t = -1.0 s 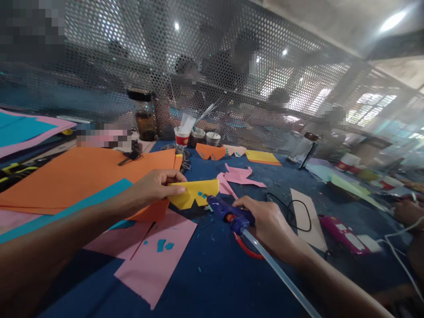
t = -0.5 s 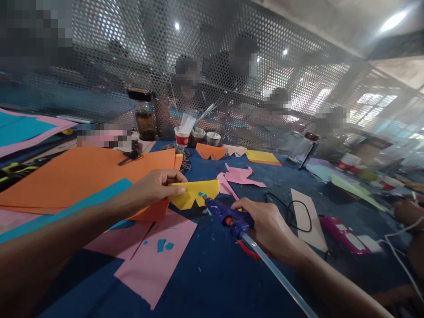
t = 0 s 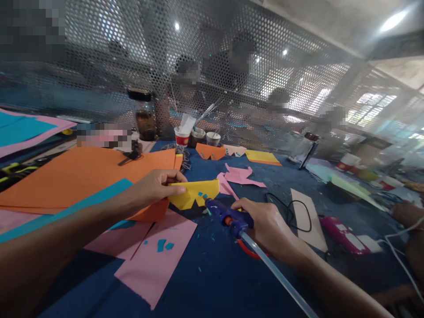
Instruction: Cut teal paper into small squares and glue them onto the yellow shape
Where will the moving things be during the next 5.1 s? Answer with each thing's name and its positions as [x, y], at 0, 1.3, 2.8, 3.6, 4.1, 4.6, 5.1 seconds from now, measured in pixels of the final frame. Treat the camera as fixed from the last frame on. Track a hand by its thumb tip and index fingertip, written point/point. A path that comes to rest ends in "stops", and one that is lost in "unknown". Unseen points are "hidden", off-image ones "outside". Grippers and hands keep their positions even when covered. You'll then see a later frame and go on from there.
yellow paper shape: [194, 193] [193, 191] [190, 181] [194, 184] [199, 188] [201, 192] [201, 194]
blue hot glue gun: [229, 218] [232, 216] [211, 238] [214, 241] stops
left hand: [188, 193]/[186, 188] [187, 190]/[185, 187] [183, 176]/[180, 178] [185, 179]/[183, 180] [190, 185]/[185, 184] [192, 190]/[188, 187] [191, 193]/[188, 189]
right hand: [237, 223]/[232, 212] [241, 220]/[234, 210] [232, 245]/[215, 226] [231, 208]/[229, 197] [211, 198]/[211, 191] [211, 202]/[209, 196] [210, 204]/[206, 200]

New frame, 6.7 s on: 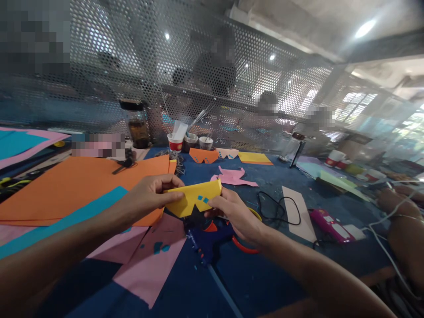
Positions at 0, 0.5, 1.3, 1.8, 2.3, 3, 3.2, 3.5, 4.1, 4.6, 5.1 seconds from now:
right hand: [208, 203]/[202, 199] [207, 203]/[202, 201] [211, 191]/[212, 202] [206, 193]/[205, 203] [202, 207]/[198, 205] [203, 206]/[199, 206] [209, 194]/[202, 195] [208, 194]/[210, 205] [203, 198]/[203, 203] [198, 206]/[198, 196] [199, 208]/[197, 200]

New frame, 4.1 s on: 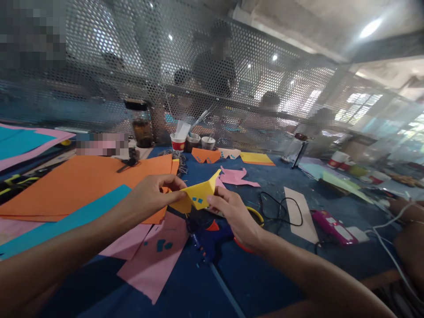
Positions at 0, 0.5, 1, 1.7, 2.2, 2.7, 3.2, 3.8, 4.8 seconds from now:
yellow paper shape: [194, 195] [195, 196] [195, 197] [196, 198] [195, 199] [195, 199] [195, 200] [194, 198] [196, 187]
left hand: [190, 192]/[185, 193] [191, 193]/[185, 193] [191, 193]/[185, 194] [193, 195]/[187, 197] [193, 195]/[187, 197] [193, 196]/[187, 198] [194, 198]/[187, 198] [192, 195]/[185, 196] [190, 183]/[188, 181]
right hand: [206, 197]/[206, 202] [201, 205]/[200, 195] [201, 207]/[199, 199] [203, 211]/[202, 210] [203, 211]/[202, 210] [203, 212]/[201, 211] [205, 211]/[203, 212] [203, 208]/[201, 206] [212, 188]/[213, 192]

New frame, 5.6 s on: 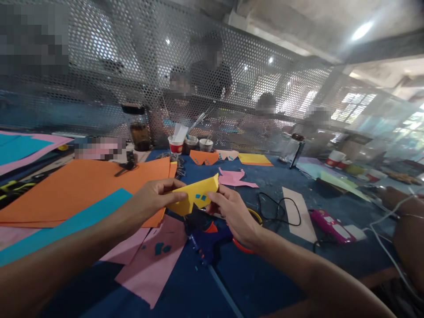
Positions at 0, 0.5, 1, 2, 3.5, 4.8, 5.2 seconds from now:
left hand: [190, 193]/[188, 193] [195, 197]/[188, 198] [193, 198]/[188, 199] [193, 198]/[188, 199] [193, 200]/[189, 201] [194, 201]/[189, 202] [192, 197]/[186, 199]
right hand: [207, 193]/[205, 196] [205, 203]/[207, 200] [205, 204]/[204, 199] [204, 203]/[207, 200] [205, 204]/[206, 201] [204, 205]/[205, 204] [207, 200]/[202, 197]

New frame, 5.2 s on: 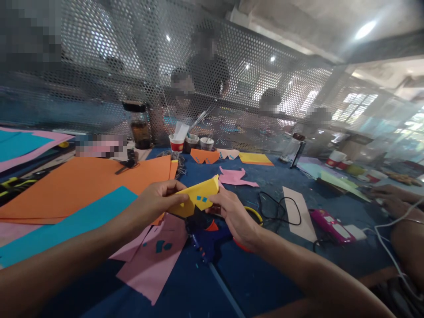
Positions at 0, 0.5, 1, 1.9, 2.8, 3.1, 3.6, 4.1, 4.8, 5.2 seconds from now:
yellow paper shape: [195, 196] [192, 190] [182, 181] [183, 183] stops
blue hot glue gun: [209, 239] [209, 239] [207, 238] [225, 194] [222, 200] stops
left hand: [193, 195]/[187, 197] [189, 189]/[184, 191] [179, 177]/[180, 181] [180, 181]/[180, 181] [180, 181]/[181, 180] [180, 182]/[180, 181] [180, 182]/[180, 180] [180, 184]/[181, 181] stops
right hand: [208, 198]/[203, 195] [212, 189]/[211, 190] [228, 240]/[209, 226] [219, 207]/[222, 204] [217, 208]/[229, 211] [217, 208]/[230, 212] [217, 208]/[231, 212] [218, 208]/[231, 212] [218, 208]/[235, 211] [218, 209]/[235, 212]

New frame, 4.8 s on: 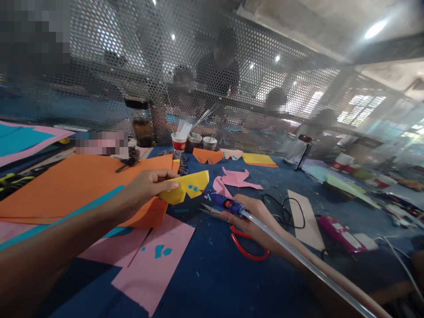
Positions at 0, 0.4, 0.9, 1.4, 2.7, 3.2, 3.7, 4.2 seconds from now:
blue hot glue gun: [226, 204] [225, 204] [226, 204] [230, 200] [194, 253] [191, 254] [214, 228] [237, 192]
small teal paper square: hidden hidden hidden hidden [157, 249] [157, 249] [170, 235] [204, 180]
right hand: [221, 212]/[239, 216] [222, 213]/[239, 217] [221, 213]/[238, 216] [223, 213]/[228, 211] [196, 275]/[202, 262] [192, 276]/[200, 263] [212, 249]/[215, 242] [230, 206]/[234, 207]

